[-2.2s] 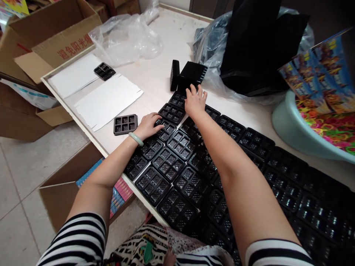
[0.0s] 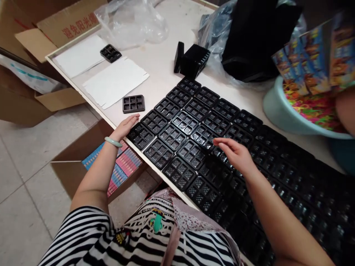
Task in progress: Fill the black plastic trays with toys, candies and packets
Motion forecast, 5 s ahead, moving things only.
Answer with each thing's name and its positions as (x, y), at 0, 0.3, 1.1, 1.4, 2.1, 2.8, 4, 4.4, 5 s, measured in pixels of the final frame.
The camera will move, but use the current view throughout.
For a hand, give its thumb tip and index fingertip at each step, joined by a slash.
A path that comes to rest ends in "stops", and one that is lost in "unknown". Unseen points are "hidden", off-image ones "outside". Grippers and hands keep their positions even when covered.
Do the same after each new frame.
bunch of colorful plastic rings: hidden hidden hidden hidden hidden hidden (347, 92) outside (312, 166)
left hand: (137, 116)/(140, 115) (141, 120)/(143, 117) (287, 121)/(297, 110) (325, 115)/(323, 99) (312, 114)/(312, 102) (307, 119)/(316, 99) (354, 99)/(354, 93) outside (327, 161)/(329, 155)
right hand: (217, 143)/(212, 141) (231, 183)/(224, 177) (290, 230)/(274, 217) (306, 235)/(289, 223) (311, 219)/(298, 210) (302, 213)/(290, 204) (291, 206)/(278, 199) (326, 190)/(314, 180) (334, 195)/(321, 194)

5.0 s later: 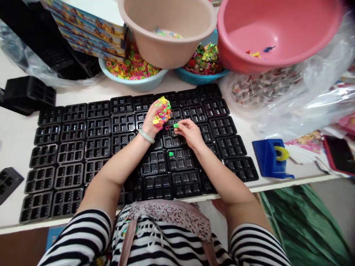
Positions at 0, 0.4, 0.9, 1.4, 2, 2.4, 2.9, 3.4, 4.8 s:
bunch of colorful plastic rings: (162, 112) (142, 121) (139, 125) (144, 134) (181, 150) (198, 149) (189, 132) (168, 131) (156, 138)
green plastic ring: (176, 126) (166, 114) stops
yellow-green plastic ring: hidden hidden hidden hidden hidden (221, 149) (218, 147) (193, 113) (189, 111)
left hand: (160, 104)/(161, 99) (141, 112)/(143, 106) (140, 117)/(140, 113) (148, 127)/(148, 123) (189, 146)/(189, 140) (208, 147)/(207, 141) (195, 124)/(196, 121) (172, 119)/(174, 116) (162, 132)/(161, 126)
right hand: (175, 122)/(179, 123) (167, 113)/(168, 113) (165, 100)/(165, 100) (163, 117)/(164, 116) (193, 145)/(194, 143) (223, 149)/(223, 148) (218, 148)/(217, 149) (194, 115)/(192, 116) (199, 127)/(196, 128)

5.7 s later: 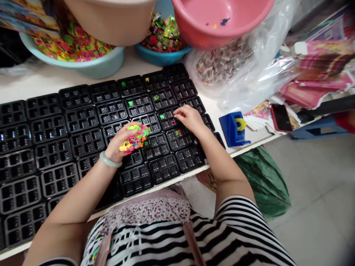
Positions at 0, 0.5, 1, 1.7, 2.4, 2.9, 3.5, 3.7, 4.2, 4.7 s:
bunch of colorful plastic rings: (135, 137) (140, 141) (140, 140) (143, 142) (139, 141) (149, 144) (175, 154) (181, 157) (181, 157) (164, 151)
pink plastic ring: (172, 122) (172, 121) (184, 105) stops
orange plastic ring: (180, 132) (180, 132) (180, 132) (178, 131) (177, 132) (178, 132) (195, 122) stops
left hand: (141, 131)/(140, 126) (146, 134)/(145, 128) (146, 133)/(145, 127) (147, 135)/(147, 129) (143, 135)/(142, 129) (154, 137)/(155, 131) (186, 150)/(183, 144) (191, 153)/(187, 146) (189, 152)/(187, 147) (170, 143)/(169, 139)
right hand: (174, 116)/(171, 116) (172, 120)/(171, 120) (184, 104)/(183, 105) (179, 132)/(178, 134) (179, 131)/(177, 132) (179, 131)/(177, 133) (185, 150)/(182, 139) (186, 159)/(186, 146) (206, 145)/(206, 141) (208, 144)/(207, 139)

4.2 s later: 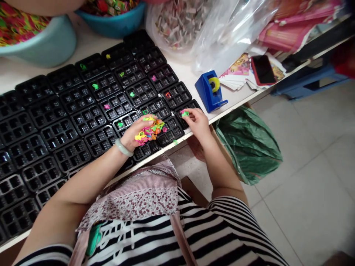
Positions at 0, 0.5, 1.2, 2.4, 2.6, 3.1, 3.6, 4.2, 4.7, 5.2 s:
bunch of colorful plastic rings: (150, 129) (131, 126) (122, 133) (104, 137) (105, 137) (106, 136) (90, 129) (80, 114) (67, 118) (43, 129)
pink plastic ring: (165, 130) (165, 130) (165, 127) (135, 148) stops
green plastic ring: (185, 114) (188, 112) (160, 132) stops
green plastic ring: hidden hidden hidden hidden hidden (184, 115) (157, 81) (144, 66) stops
left hand: (156, 122)/(155, 119) (135, 117)/(135, 114) (124, 123)/(124, 120) (104, 129)/(104, 123) (105, 129)/(106, 122) (108, 126)/(106, 122) (90, 119)/(88, 113) (76, 102)/(77, 100) (62, 103)/(61, 102) (40, 121)/(37, 115)
right hand: (181, 116)/(181, 112) (184, 115)/(183, 110) (165, 127)/(163, 127) (180, 114)/(178, 114) (182, 115)/(179, 116) (183, 113)/(182, 110) (157, 79)/(155, 78) (104, 80)/(102, 78) (68, 113)/(71, 112) (130, 41)/(130, 43)

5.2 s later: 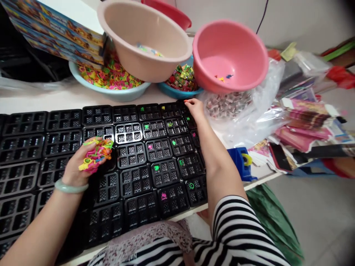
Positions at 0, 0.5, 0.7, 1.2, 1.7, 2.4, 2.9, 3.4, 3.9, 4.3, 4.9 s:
bunch of colorful plastic rings: (97, 154) (96, 154) (95, 150) (86, 154) (81, 161) (72, 164) (80, 170) (76, 181) (85, 180) (70, 183) (81, 193)
green plastic ring: hidden (176, 104) (131, 114) (120, 115) stops
green plastic ring: hidden hidden hidden hidden (99, 149) (122, 133) stops
yellow plastic ring: hidden hidden hidden hidden hidden hidden hidden hidden (91, 185) (131, 176) (130, 178)
left hand: (98, 145)/(100, 140) (97, 144)/(98, 140) (98, 139)/(99, 137) (85, 142)/(86, 140) (81, 148)/(83, 147) (74, 151)/(77, 149) (80, 155)/(84, 155) (78, 166)/(76, 167) (82, 165)/(80, 169) (68, 169)/(72, 169) (87, 176)/(83, 183)
right hand: (187, 103)/(185, 103) (174, 105)/(174, 104) (132, 114)/(130, 112) (94, 148)/(91, 139) (99, 152)/(100, 149) (126, 132)/(121, 132) (117, 161)/(111, 159) (82, 189)/(75, 191) (81, 190)/(89, 187) (130, 174)/(129, 177) (81, 207)/(73, 204)

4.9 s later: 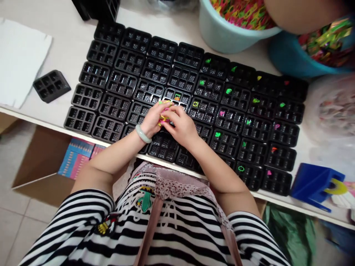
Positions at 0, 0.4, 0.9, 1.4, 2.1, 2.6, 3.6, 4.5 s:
bunch of colorful plastic rings: (164, 112) (158, 108) (144, 104) (137, 109) (109, 107) (114, 106) (114, 109) (110, 107)
green plastic ring: hidden (181, 118) (185, 150) hidden hidden (184, 149) stops
yellow plastic ring: hidden (182, 116) (188, 147) (159, 138) (129, 132) stops
pink plastic ring: hidden hidden (188, 151) (161, 141) (159, 141) stops
pink plastic ring: (161, 125) (161, 125) (161, 125) (161, 125) (161, 125) (162, 126) (137, 108) (141, 86)
left hand: (173, 102)/(170, 105) (162, 94)/(163, 98) (139, 86)/(151, 89) (136, 96)/(139, 98) (102, 91)/(110, 91) (110, 92)/(114, 95) (110, 96)/(117, 96) (106, 94)/(111, 97)
right hand: (162, 122)/(158, 116) (178, 120)/(180, 119) (186, 149)/(189, 149) (161, 140)/(159, 143) (131, 134)/(132, 136) (163, 126)/(164, 127) (138, 107)/(140, 109) (147, 86)/(149, 86)

